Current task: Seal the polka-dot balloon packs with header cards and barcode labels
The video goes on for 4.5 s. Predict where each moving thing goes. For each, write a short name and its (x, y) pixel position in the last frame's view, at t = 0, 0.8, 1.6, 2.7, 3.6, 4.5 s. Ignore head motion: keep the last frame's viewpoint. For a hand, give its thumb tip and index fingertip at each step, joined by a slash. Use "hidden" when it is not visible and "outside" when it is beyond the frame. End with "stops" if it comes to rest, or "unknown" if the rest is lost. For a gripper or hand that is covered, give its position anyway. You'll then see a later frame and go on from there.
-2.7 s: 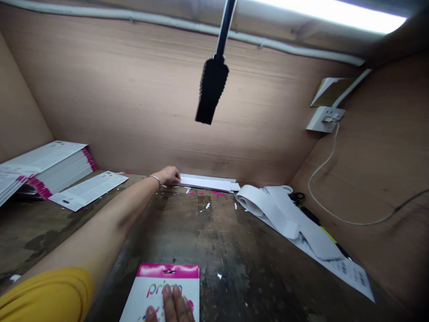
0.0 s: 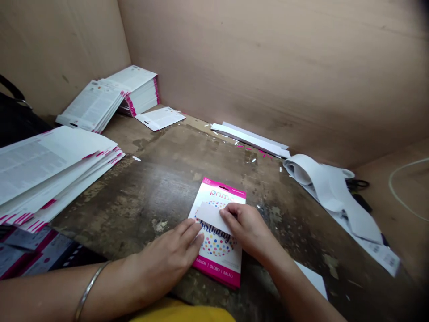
stack of polka-dot balloon packs: (216, 232) (216, 232) (216, 229) (228, 236) (242, 238) (232, 234)
white paper strip: (298, 270) (275, 251) (270, 249) (272, 216) (201, 202) (215, 219)
left hand: (185, 247)/(201, 238) (193, 249)/(203, 242) (226, 212)/(216, 206) (224, 221)/(209, 197) (207, 211)/(217, 221) (207, 223)/(208, 228)
right hand: (222, 211)/(226, 224) (222, 224)/(216, 212) (221, 243)/(214, 227) (237, 247)/(257, 221) (265, 235)/(251, 218) (250, 241)/(248, 232)

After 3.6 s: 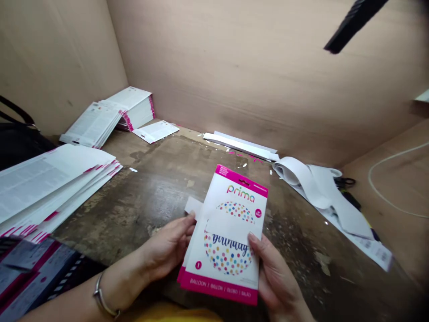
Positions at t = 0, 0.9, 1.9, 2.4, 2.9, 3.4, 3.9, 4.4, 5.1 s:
stack of polka-dot balloon packs: (228, 235) (217, 232) stops
white paper strip: (194, 207) (210, 224) (205, 223) (197, 217) (204, 224) (211, 224) (207, 223) (209, 225) (210, 226)
left hand: (196, 213)/(207, 222) (200, 226)/(201, 232) (199, 227)/(202, 225) (191, 211)/(188, 217) (193, 221)/(198, 221) (201, 229)/(206, 228) (200, 218)/(204, 217) (204, 226)/(208, 225) (206, 222)/(207, 222)
right hand: (250, 232)/(240, 219) (239, 240)/(239, 234) (200, 270)/(209, 229) (206, 269)/(214, 233) unknown

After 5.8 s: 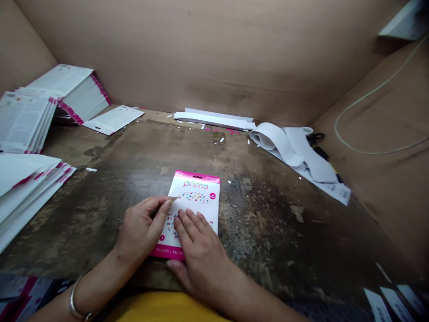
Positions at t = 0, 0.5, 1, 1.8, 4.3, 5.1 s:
left hand: (170, 204)/(173, 201) (179, 205)/(181, 202) (172, 207)/(174, 207) (181, 216)/(183, 215) (171, 237)/(182, 220) (169, 238)/(182, 222)
right hand: (170, 264)/(174, 220) (165, 265)/(172, 220) (168, 265)/(171, 220) (164, 267)/(171, 221) (225, 222)/(227, 225) (191, 206)/(193, 212)

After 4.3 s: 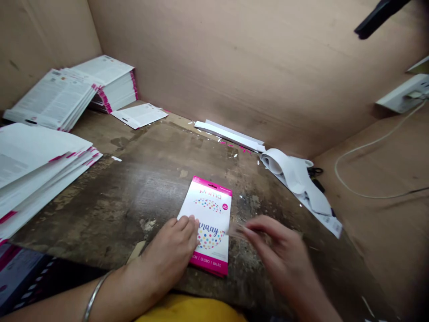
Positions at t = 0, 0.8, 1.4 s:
left hand: (187, 239)/(198, 225) (187, 240)/(198, 226) (196, 232)/(201, 217)
right hand: (251, 232)/(250, 236) (209, 212)/(209, 218) (210, 212)/(212, 210)

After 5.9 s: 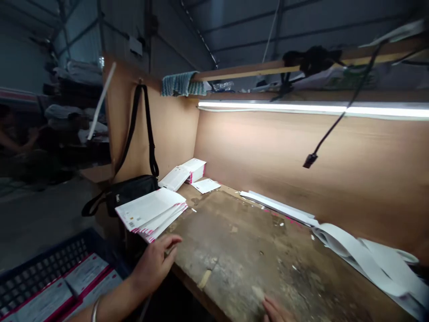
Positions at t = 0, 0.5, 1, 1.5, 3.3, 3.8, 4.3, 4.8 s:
second stack of polka-dot balloon packs: (174, 178) (174, 178) (177, 173) (246, 232) hidden hidden (289, 258) (284, 272)
flat white and pink balloon pack: (206, 185) (206, 185) (206, 185) (206, 185) (211, 185) (223, 186) hidden hidden
left hand: (176, 244)/(182, 239) (186, 181)/(182, 176) (186, 176)/(182, 171) (246, 228)/(250, 226) (207, 184)/(202, 181) (221, 184)/(219, 180) (247, 222)/(245, 218) (264, 249)/(262, 236)

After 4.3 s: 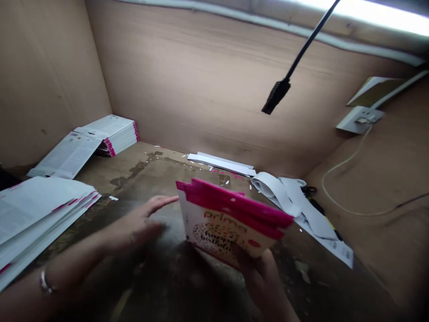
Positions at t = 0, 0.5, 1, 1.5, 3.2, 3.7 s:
second stack of polka-dot balloon packs: (228, 228) (222, 244) (208, 242) (203, 259) (199, 233) (199, 233)
left hand: (169, 218)/(178, 200) (194, 250)/(195, 227) (190, 236)/(192, 220) (191, 270)/(204, 261) (206, 160)/(205, 158) (206, 161)/(205, 159)
right hand: (230, 246)/(222, 234) (217, 252)/(223, 243) (219, 244)/(215, 235) (224, 238)/(225, 229) unknown

